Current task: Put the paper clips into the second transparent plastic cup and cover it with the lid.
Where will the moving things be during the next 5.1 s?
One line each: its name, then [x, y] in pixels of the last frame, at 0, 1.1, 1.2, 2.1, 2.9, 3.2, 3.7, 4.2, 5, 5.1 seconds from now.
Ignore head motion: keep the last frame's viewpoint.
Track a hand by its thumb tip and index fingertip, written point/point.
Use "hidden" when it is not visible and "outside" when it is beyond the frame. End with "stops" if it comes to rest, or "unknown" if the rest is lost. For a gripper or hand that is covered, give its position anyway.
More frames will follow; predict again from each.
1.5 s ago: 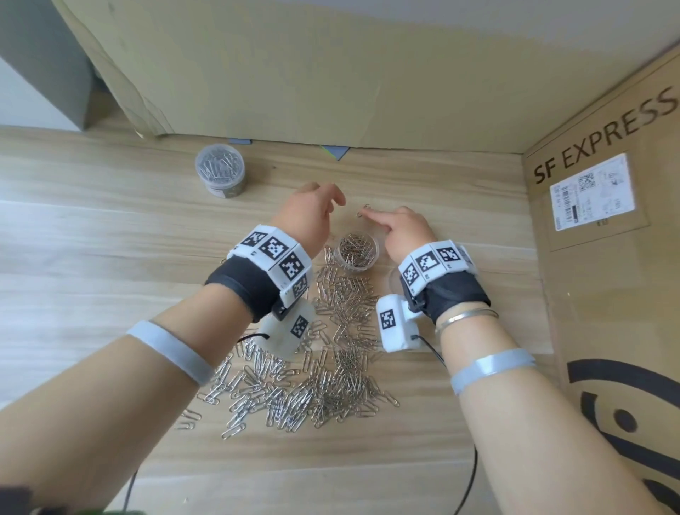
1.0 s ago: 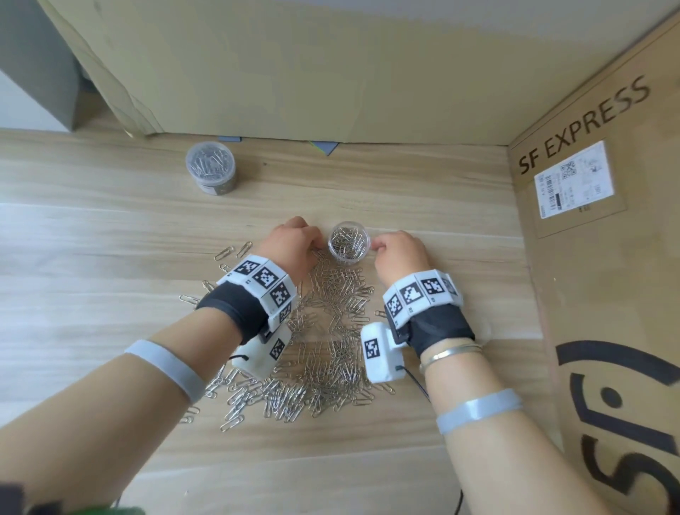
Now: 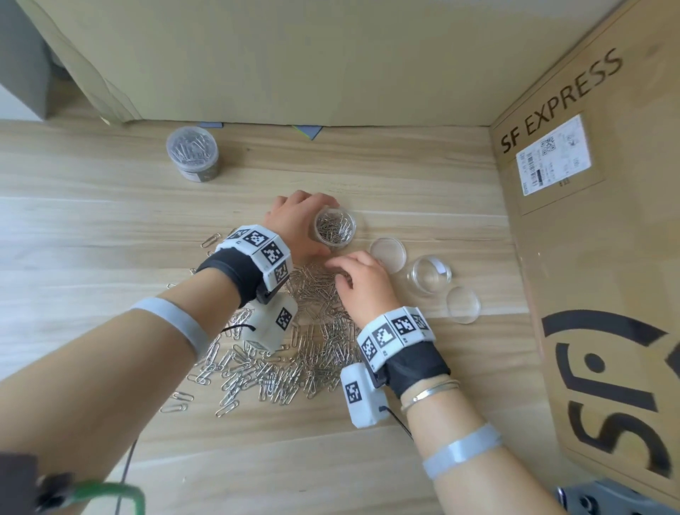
transparent plastic cup: [334, 227] [293, 226] [293, 226] [293, 226] [240, 203] [207, 210] [180, 217] [183, 228] [225, 247] [224, 247]
pile of silver paper clips: [303, 342] [303, 342] [303, 342] [303, 342] [303, 342] [303, 342] [303, 342] [240, 355] [254, 348] [252, 348]
left hand: [329, 251]/[336, 202] [288, 254]/[289, 205] [289, 256]/[290, 206] [289, 257]/[291, 208] [243, 232]/[235, 180] [212, 240]/[201, 187] [187, 247]/[172, 194] [189, 259]/[176, 205] [224, 271]/[220, 215] [223, 271]/[220, 216]
right hand: [339, 274]/[325, 262] [318, 275]/[311, 272] [316, 259]/[308, 259] [320, 252]/[310, 248] [276, 264]/[249, 233] [256, 270]/[218, 240] [239, 277]/[218, 275] [228, 297]/[197, 291] [277, 306]/[262, 286] [276, 300]/[263, 287]

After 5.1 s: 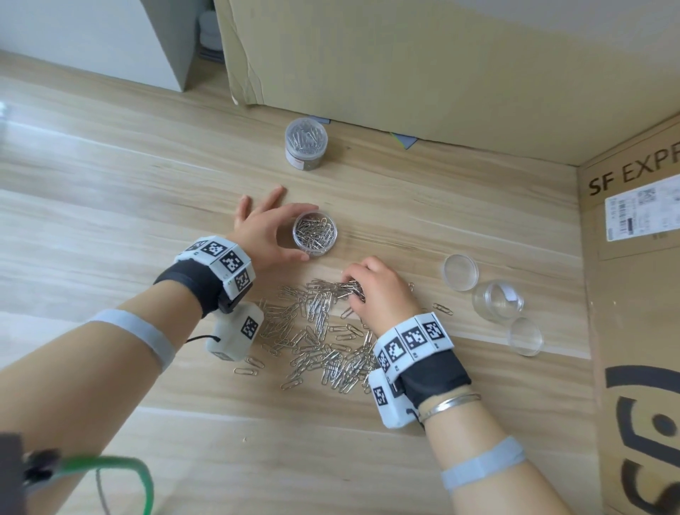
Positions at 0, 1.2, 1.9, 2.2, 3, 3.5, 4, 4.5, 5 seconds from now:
right hand: [352, 293]/[341, 277] [328, 218]/[314, 211] [409, 284]/[409, 274] [425, 307]/[433, 289] [329, 321]/[362, 271] [354, 285]/[343, 282] [329, 225]/[318, 224] [354, 238]/[340, 233] [310, 303]/[337, 252]

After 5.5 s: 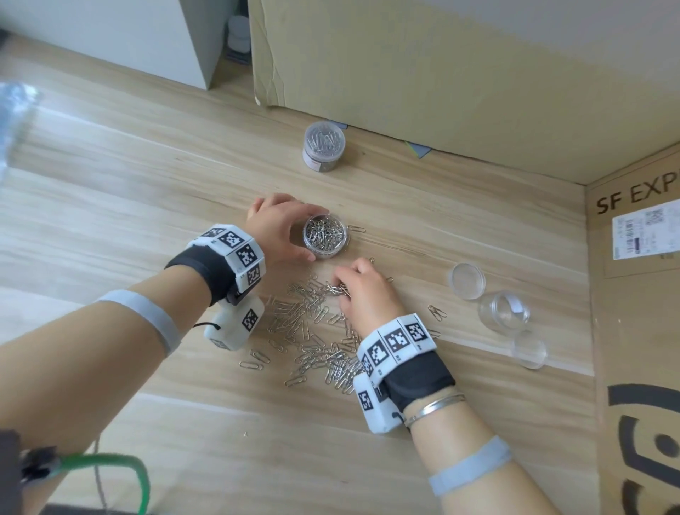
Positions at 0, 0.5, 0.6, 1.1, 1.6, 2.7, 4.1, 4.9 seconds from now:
right hand: [346, 294]/[332, 284] [352, 253]/[342, 253] [344, 235]/[334, 235] [366, 212]/[346, 212] [370, 259]/[345, 249] [351, 273]/[348, 270] [357, 273]/[344, 260] [318, 306]/[308, 289]

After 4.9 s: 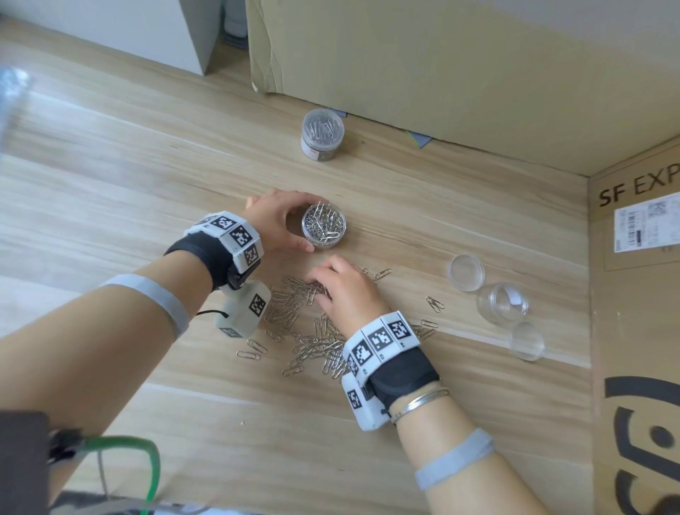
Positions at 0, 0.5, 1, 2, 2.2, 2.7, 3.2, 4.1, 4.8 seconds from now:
pile of silver paper clips: [313, 324] [316, 325] [338, 328] [338, 328] [338, 328] [338, 328] [335, 328] [332, 338] [332, 338]
right hand: [316, 297]/[305, 279] [333, 282]/[324, 279] [332, 204]/[325, 203] [420, 278]/[423, 272] [404, 279]/[400, 280] [430, 301]/[438, 290] [340, 338]/[355, 260] [362, 272]/[353, 266] [337, 208]/[327, 202]

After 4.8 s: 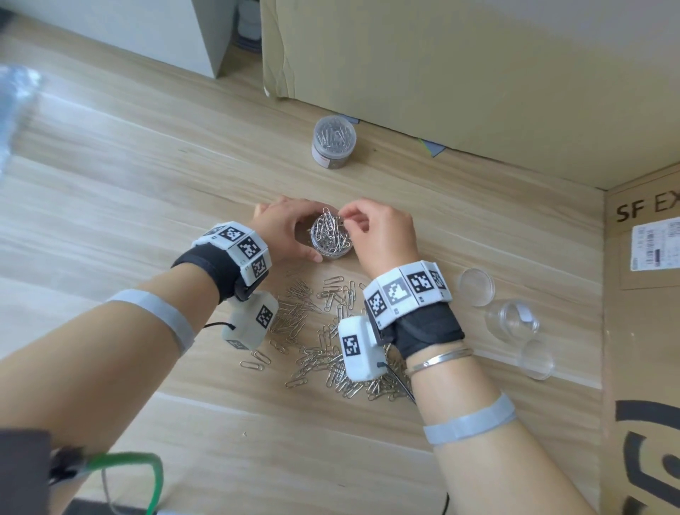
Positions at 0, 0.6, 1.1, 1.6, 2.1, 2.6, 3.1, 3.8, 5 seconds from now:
transparent plastic cup: [330, 237] [328, 236] [328, 235] [332, 235] [369, 233] [403, 246] [402, 246] [408, 251] [406, 191]
round transparent plastic lid: [475, 287] [475, 287] [475, 287] [475, 287] [466, 278] [457, 270] [434, 246] [422, 251] [410, 187]
left hand: [328, 266]/[335, 213] [324, 260]/[334, 211] [327, 260]/[334, 212] [327, 263]/[339, 209] [364, 260]/[374, 209] [399, 275]/[412, 225] [402, 275]/[411, 221] [404, 276]/[414, 232] [404, 222]/[398, 166]
right hand: [346, 219]/[336, 212] [336, 230]/[336, 221] [327, 232]/[334, 224] [386, 226]/[386, 228] [453, 278]/[469, 248] [448, 287]/[458, 242] [416, 261]/[437, 200] [426, 271]/[402, 232] [428, 186]/[430, 163]

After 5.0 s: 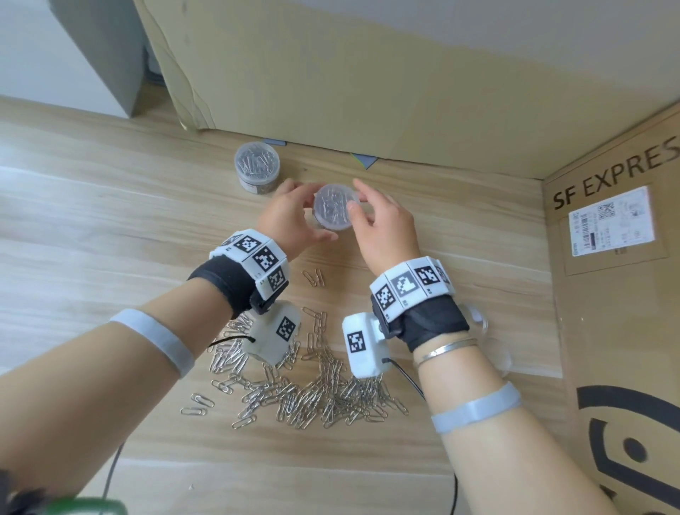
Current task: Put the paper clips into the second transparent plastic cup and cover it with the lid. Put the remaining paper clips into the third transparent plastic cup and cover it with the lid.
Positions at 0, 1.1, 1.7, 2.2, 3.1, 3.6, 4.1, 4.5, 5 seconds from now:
transparent plastic cup: [335, 208] [314, 186] stops
round transparent plastic lid: [336, 205] [315, 180] stops
transparent plastic cup: [475, 322] [475, 322] [440, 310] [370, 266] [372, 277] stops
pile of silver paper clips: [310, 384] [310, 384] [310, 384] [310, 384] [281, 355] [272, 350] [287, 352] [307, 359] [319, 358]
left hand: [337, 240]/[325, 184] [302, 230]/[315, 207] [343, 274]/[358, 262] [317, 271]/[331, 253] [237, 313]/[247, 300] [223, 299]/[247, 291] [240, 338]/[246, 323] [255, 331]/[255, 321] [281, 348]/[295, 319]
right hand: [350, 203]/[353, 179] [366, 237]/[353, 234] [447, 321]/[438, 288] [360, 280]/[371, 242] [300, 305]/[293, 293] [288, 305]/[276, 288] [323, 322]/[327, 307] [380, 330]/[383, 325] [375, 334]/[372, 342]

